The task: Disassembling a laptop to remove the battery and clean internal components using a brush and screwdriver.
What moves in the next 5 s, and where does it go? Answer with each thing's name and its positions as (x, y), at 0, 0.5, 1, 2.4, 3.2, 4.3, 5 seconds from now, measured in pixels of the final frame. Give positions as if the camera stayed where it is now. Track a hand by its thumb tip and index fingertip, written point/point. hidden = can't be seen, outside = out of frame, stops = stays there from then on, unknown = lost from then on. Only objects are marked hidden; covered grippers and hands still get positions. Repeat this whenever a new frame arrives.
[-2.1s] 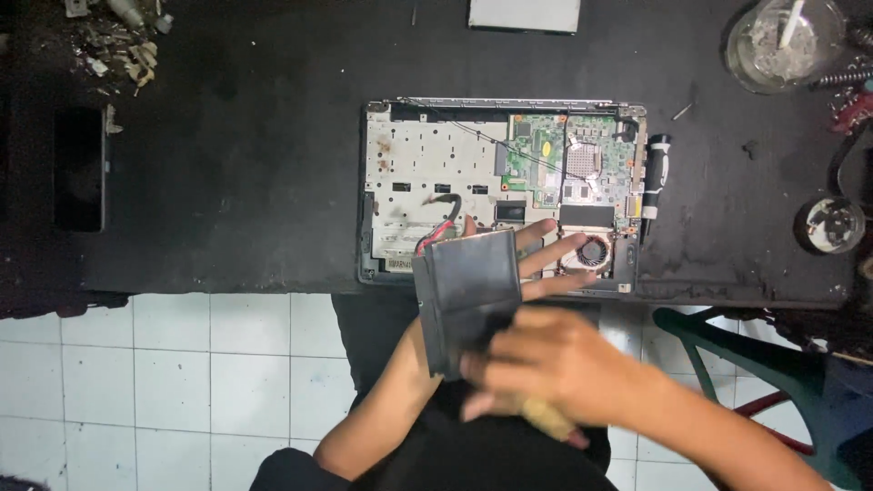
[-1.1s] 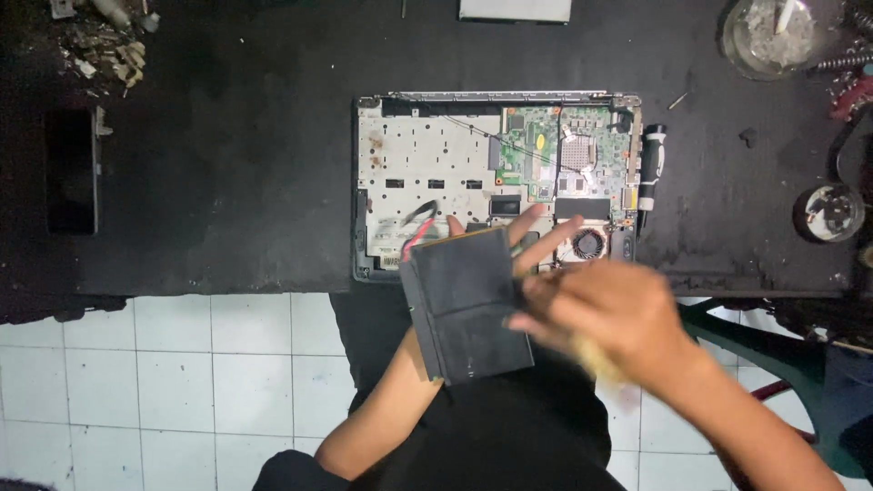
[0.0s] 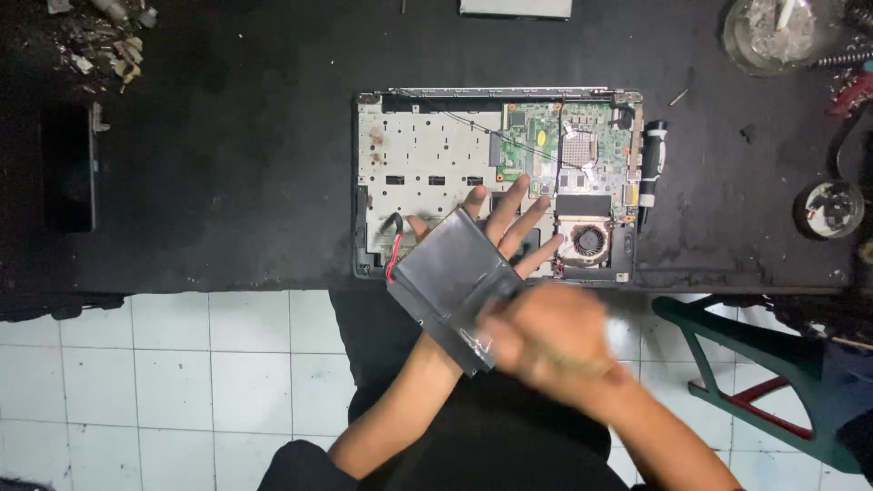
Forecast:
black laptop battery: (456, 289) (460, 274) (454, 305) (495, 266) (517, 277) (518, 277) (498, 311)
wooden-handled brush: (559, 360) (504, 364) (514, 318) (686, 193) stops
left hand: (414, 216)/(480, 188) (424, 215)/(500, 180) (428, 221)/(501, 183) (435, 264)/(438, 258) (494, 288)/(443, 248) (488, 288)/(480, 235) (497, 323)/(462, 269)
right hand: (485, 319)/(516, 331) (454, 325)/(476, 320) (429, 277)/(450, 289) (564, 306)/(554, 272) (559, 290)/(564, 259) (560, 274)/(557, 277) (545, 332)/(532, 303)

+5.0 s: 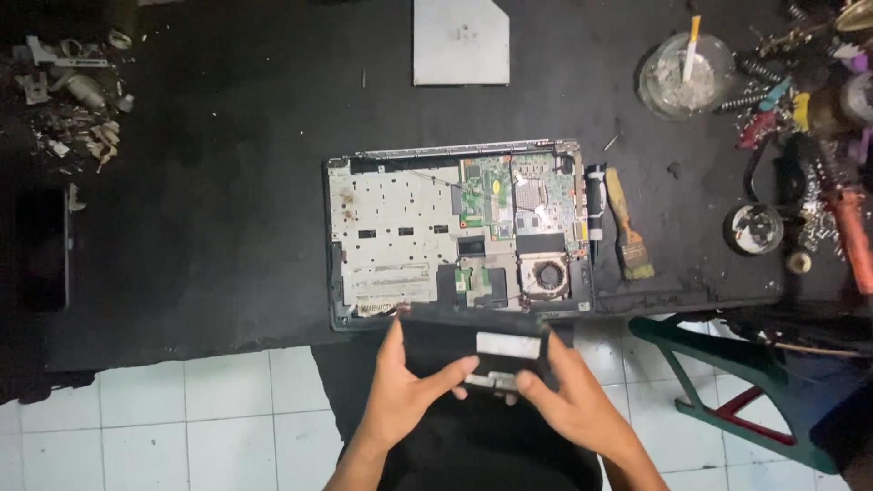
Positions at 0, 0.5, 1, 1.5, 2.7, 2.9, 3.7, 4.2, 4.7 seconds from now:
black laptop battery: (475, 351) (601, 249) (567, 46) (545, 71) (548, 87) stops
black and white screwdriver: (595, 209) (595, 209) (595, 209) (595, 209) (594, 195) (622, 208) (653, 241) (656, 243) (640, 249)
left hand: (472, 363)/(436, 313) (417, 336)/(427, 310) (404, 260)/(411, 249) (402, 260)/(410, 249) (321, 256)/(367, 243) (324, 255)/(372, 246) (330, 243)/(377, 244) stops
right hand: (518, 367)/(505, 339) (681, 237)/(675, 233) (565, 88)/(592, 87) (559, 94)/(576, 93) (604, 215)/(615, 223) (630, 222)/(634, 233) (614, 251)/(703, 238) (619, 252)/(713, 234) (599, 257)/(658, 242)

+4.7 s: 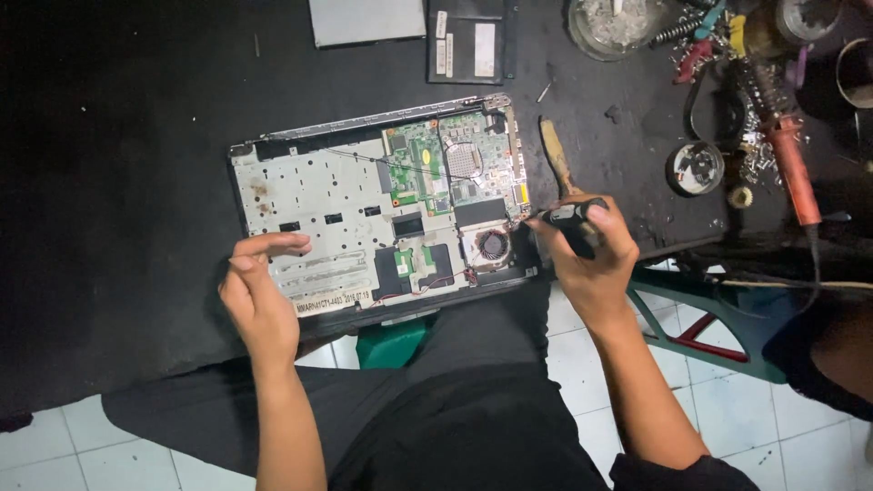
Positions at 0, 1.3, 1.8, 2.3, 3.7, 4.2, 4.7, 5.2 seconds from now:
black and white screwdriver: (570, 214) (574, 231) (576, 230) (592, 215) (579, 240) (594, 252) (387, 298) (363, 303)
left hand: (231, 254)/(293, 240) (244, 255)/(299, 251) (252, 252)/(303, 250) (284, 234)/(316, 230) (360, 6)/(362, 3) (340, 12)/(344, 2) (333, 238)/(336, 213) (332, 249)/(333, 222)
right hand: (538, 223)/(591, 203) (544, 228)/(610, 216) (545, 227)/(611, 213) (548, 220)/(621, 198) (538, 260)/(631, 233) (550, 261)/(653, 240) (397, 300)/(446, 265) (388, 309)/(414, 282)

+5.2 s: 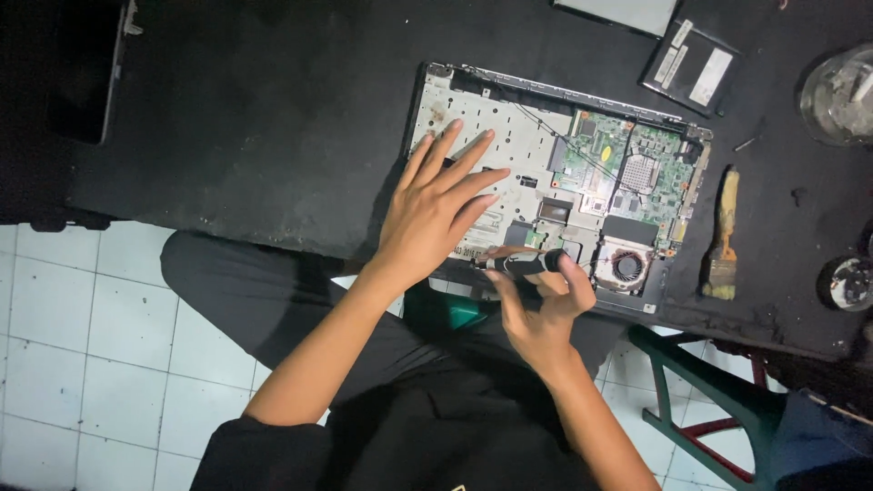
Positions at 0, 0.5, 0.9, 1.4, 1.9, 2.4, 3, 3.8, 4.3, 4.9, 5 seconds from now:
black and white screwdriver: (522, 263) (492, 282) (499, 279) (498, 281) (511, 283) (509, 279) (516, 275) (737, 310) (778, 347) (862, 302) (841, 246)
left hand: (496, 200)/(510, 175) (499, 201)/(511, 177) (500, 201)/(511, 178) (500, 201)/(509, 177) (501, 201)/(511, 179) (502, 200)/(512, 178) (502, 201)/(513, 182) (618, 275)/(615, 280) outside (588, 45)/(555, 56) (489, 131)/(441, 142)
right hand: (503, 278)/(559, 265) (483, 283)/(482, 288) (476, 283)/(503, 281) (480, 286)/(505, 287) (483, 289)/(512, 295) (487, 282)/(527, 285) (494, 277)/(548, 284) (691, 297)/(831, 328) (735, 327)/(861, 376) (814, 299)/outside (814, 270)/outside

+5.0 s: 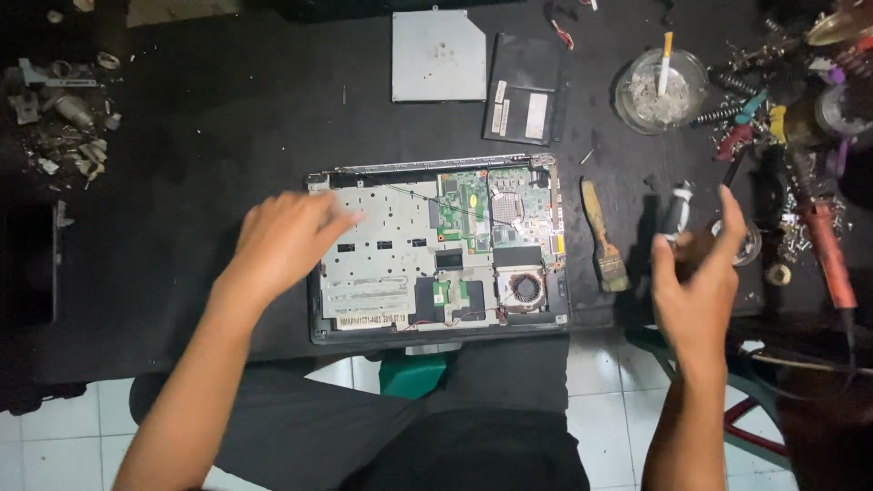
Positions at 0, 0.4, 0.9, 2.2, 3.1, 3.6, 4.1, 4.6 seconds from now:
wooden-handled brush: (602, 239) (602, 239) (596, 220) (613, 297) (513, 295) (480, 343) (433, 341) (505, 336)
black and white screwdriver: (675, 218) (635, 201) (609, 212) stops
L-shaped black speaker piece: (316, 311) (316, 311) (316, 311) (312, 319) (410, 329) (410, 326) (383, 320) (407, 331)
left hand: (357, 215)/(325, 235) (325, 276)/(295, 292) (323, 271)/(304, 290) (325, 274)/(307, 266) (382, 303)/(382, 305) (381, 300)/(382, 307) (361, 296)/(379, 314) (383, 337)/(403, 336)
right hand: (664, 244)/(725, 189) (626, 226)/(652, 216) (595, 242)/(618, 241) (613, 309)/(613, 310) (490, 304)/(509, 300) (456, 338)/(471, 334) (409, 338)/(420, 325) (489, 326)/(506, 324)

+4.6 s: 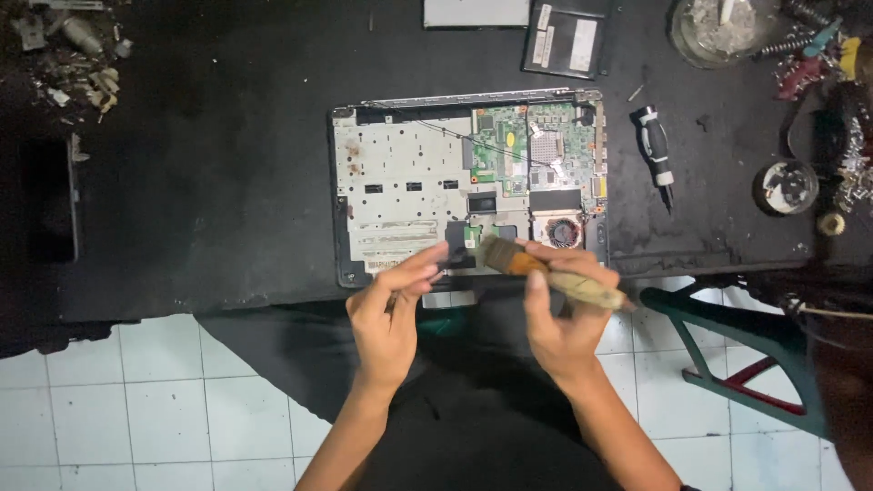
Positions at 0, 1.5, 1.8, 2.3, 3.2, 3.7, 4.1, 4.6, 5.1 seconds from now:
wooden-handled brush: (548, 273) (634, 268) (626, 256) (628, 237) (617, 217) (627, 246) (628, 258) (651, 278) (571, 280)
L-shaped black speaker piece: (443, 267) (425, 322) (426, 310) (410, 249) (403, 230) (403, 228) (408, 228) (424, 191) (428, 164)
small black speaker piece: hidden (601, 241) (600, 241) (605, 238) (598, 231) (600, 235) (602, 241) (612, 254) (523, 256)
left hand: (420, 272)/(440, 272) (432, 343)/(441, 331) (426, 336)/(435, 326) (415, 303)/(423, 292) (408, 283)/(415, 276) (407, 285)/(410, 271) (408, 285)/(413, 265) (428, 249)/(420, 234) (474, 316)/(478, 275)
right hand: (532, 262)/(551, 259) (606, 254)/(615, 244) (593, 250)/(609, 256) (605, 229)/(606, 214) (604, 227)/(604, 205) (595, 247)/(625, 244) (591, 248)/(612, 254) (612, 259)/(628, 252) (524, 269)/(539, 259)

